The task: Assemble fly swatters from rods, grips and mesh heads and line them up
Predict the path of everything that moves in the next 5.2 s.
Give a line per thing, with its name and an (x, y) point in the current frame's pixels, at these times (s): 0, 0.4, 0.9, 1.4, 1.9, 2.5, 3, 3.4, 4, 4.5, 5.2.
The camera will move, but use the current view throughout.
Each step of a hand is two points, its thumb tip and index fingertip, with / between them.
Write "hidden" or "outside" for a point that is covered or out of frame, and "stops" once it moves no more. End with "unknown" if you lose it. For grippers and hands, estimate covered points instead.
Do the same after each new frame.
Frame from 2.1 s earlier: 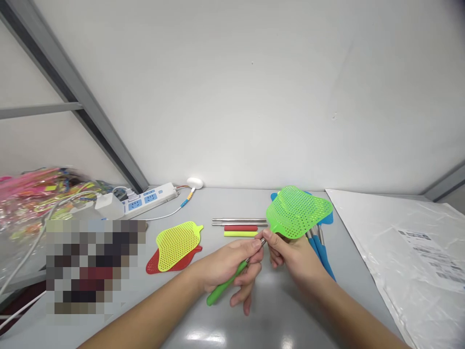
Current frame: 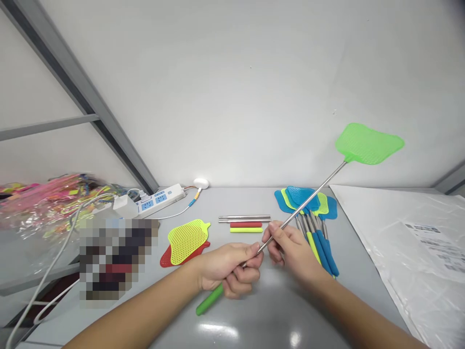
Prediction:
green fly swatter: (299, 209) (329, 208) (316, 200) (314, 205) (303, 203) (308, 201) (325, 208) (319, 203) (315, 209) (325, 225) (307, 203)
left hand: (258, 242)/(247, 266) (252, 248)/(236, 266) (232, 219)/(224, 225) (233, 218)/(228, 217) (197, 203)/(202, 215) (190, 208)/(197, 213) (227, 231)/(231, 231) (220, 219)/(213, 223) (197, 206)/(186, 229) (225, 222)/(210, 246) (196, 207)/(187, 228)
right hand: (268, 224)/(263, 245) (364, 177)/(358, 194) (356, 180)/(348, 193) (333, 187)/(327, 201) (332, 188)/(329, 200) (325, 186)/(321, 201) (301, 202)/(284, 208) (311, 194)/(303, 200) (292, 210)/(288, 210) (272, 233)/(270, 228) (302, 203)/(298, 203)

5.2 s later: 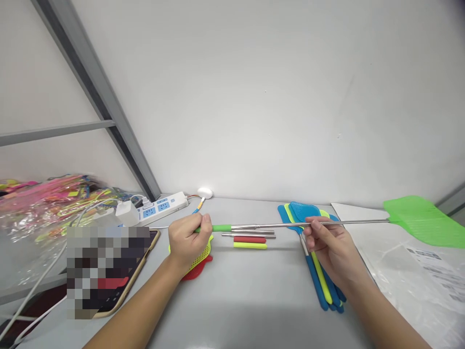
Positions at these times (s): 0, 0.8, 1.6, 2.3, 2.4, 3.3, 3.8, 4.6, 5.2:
green fly swatter: (320, 223) (318, 246) (284, 214) (288, 235) (290, 235) (318, 237) (317, 239) (313, 235) (315, 239)
left hand: (206, 218)/(196, 240) (222, 228)/(210, 250) (196, 213)/(189, 234) (230, 230)/(220, 252) (233, 230)/(224, 252) (321, 250)/(313, 263) (327, 252)/(321, 263) (316, 246)/(307, 258) (319, 247)/(312, 261)
right hand: (313, 222)/(308, 221) (285, 245)/(285, 247) (349, 209)/(339, 222) (303, 234)/(305, 235) (307, 231)/(312, 242) (344, 206)/(336, 214) (328, 213)/(325, 217) (320, 235)/(332, 245) (322, 236)/(335, 246)

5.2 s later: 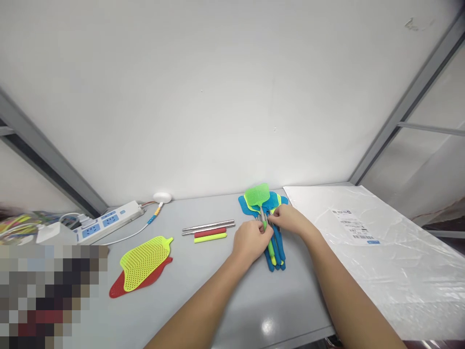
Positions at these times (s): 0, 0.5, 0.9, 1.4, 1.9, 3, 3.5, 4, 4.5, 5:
left hand: (267, 227)/(262, 240) (268, 230)/(264, 242) (268, 229)/(266, 239) (267, 227)/(265, 238) (256, 223)/(256, 228) (264, 227)/(261, 239) (263, 218)/(258, 228) (259, 215)/(253, 228) (163, 245)/(167, 250) (197, 265)/(198, 248)
right hand: (272, 217)/(280, 223) (272, 216)/(279, 224) (272, 215)/(279, 225) (273, 214)/(280, 225) (274, 208)/(281, 219) (271, 218)/(272, 213) unknown

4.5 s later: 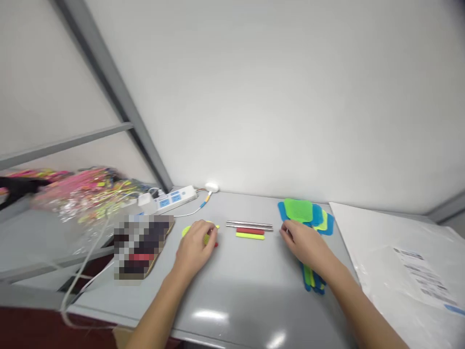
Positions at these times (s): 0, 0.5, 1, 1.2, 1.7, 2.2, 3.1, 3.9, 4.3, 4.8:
telescopic metal rod: (250, 223) (244, 225) (279, 207) (336, 257) (326, 279) (313, 278) (356, 280) (286, 239) (259, 236) (265, 240)
yellow handle grip: (250, 236) (250, 236) (247, 258) (235, 262) (262, 269) (262, 270) (284, 285) (268, 255) (265, 254) (262, 253)
left hand: (217, 231)/(218, 235) (241, 256)/(242, 241) (238, 262)/(240, 260) (241, 261)/(244, 260) (275, 273)/(273, 280) (280, 274)/(269, 276) (291, 286)/(292, 297) (280, 256)/(282, 260) (271, 252)/(274, 257) (272, 252)/(276, 261)
right hand: (285, 229)/(286, 235) (253, 223)/(255, 226) (281, 217)/(282, 219) (317, 260)/(316, 275) (314, 283)/(304, 302) (309, 285)/(300, 306) (336, 272)/(322, 282) (278, 226)/(274, 235) (250, 221)/(253, 243) (254, 227)/(257, 246)

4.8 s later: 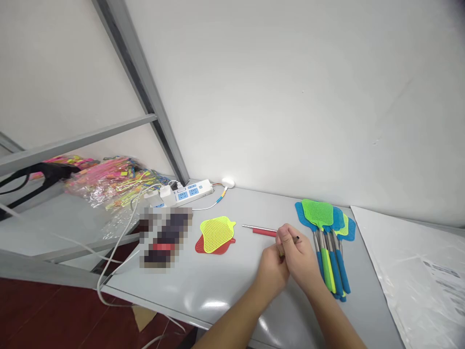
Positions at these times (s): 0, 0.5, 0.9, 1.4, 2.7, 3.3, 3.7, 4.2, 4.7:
telescopic metal rod: (292, 241) (280, 248) (302, 277) (265, 264) (304, 262) (274, 261) (272, 262) (276, 262) (278, 265)
yellow mesh swatter head: (217, 233) (217, 233) (220, 232) (221, 233) (270, 240) (248, 218) (248, 222) (250, 227) (256, 219)
left hand: (293, 252)/(297, 262) (292, 255)/(299, 256) (230, 239)/(228, 221) (230, 243)/(228, 232) (279, 252)/(280, 243) (259, 233)/(269, 232) (260, 239)/(267, 235) (268, 246)/(274, 244) (270, 241)/(279, 250)
right hand: (280, 227)/(281, 246) (275, 252)/(271, 245) (297, 282)/(291, 274) (269, 273)/(263, 261) (292, 260)/(287, 254) (278, 272)/(267, 262) (276, 274)/(268, 266) (280, 274)/(271, 263) (281, 269)/(275, 289)

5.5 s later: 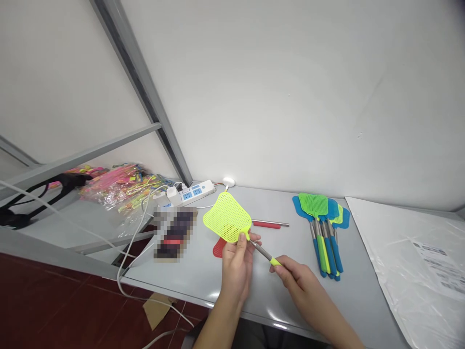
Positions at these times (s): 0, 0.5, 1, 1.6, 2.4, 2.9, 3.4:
telescopic metal rod: (261, 250) (272, 258) (270, 264) (277, 263) (273, 252) (276, 238) (286, 235)
yellow handle grip: (278, 265) hidden hidden (351, 309) (387, 317) (396, 308) outside
yellow mesh swatter head: (227, 217) (244, 230) (233, 235) (215, 225) (173, 199) (172, 181) (170, 172)
left hand: (243, 233)/(251, 237) (261, 248)/(270, 246) (263, 256)/(272, 257) (246, 241)/(254, 243) (197, 205)/(203, 208) (245, 215)/(256, 223) (228, 195)/(234, 204)
right hand: (275, 265)/(273, 278) (277, 266)/(275, 278) (276, 269)/(270, 275) (284, 268)/(281, 275) (308, 272)/(311, 277) (314, 264)/(315, 268) (362, 279)/(366, 284)

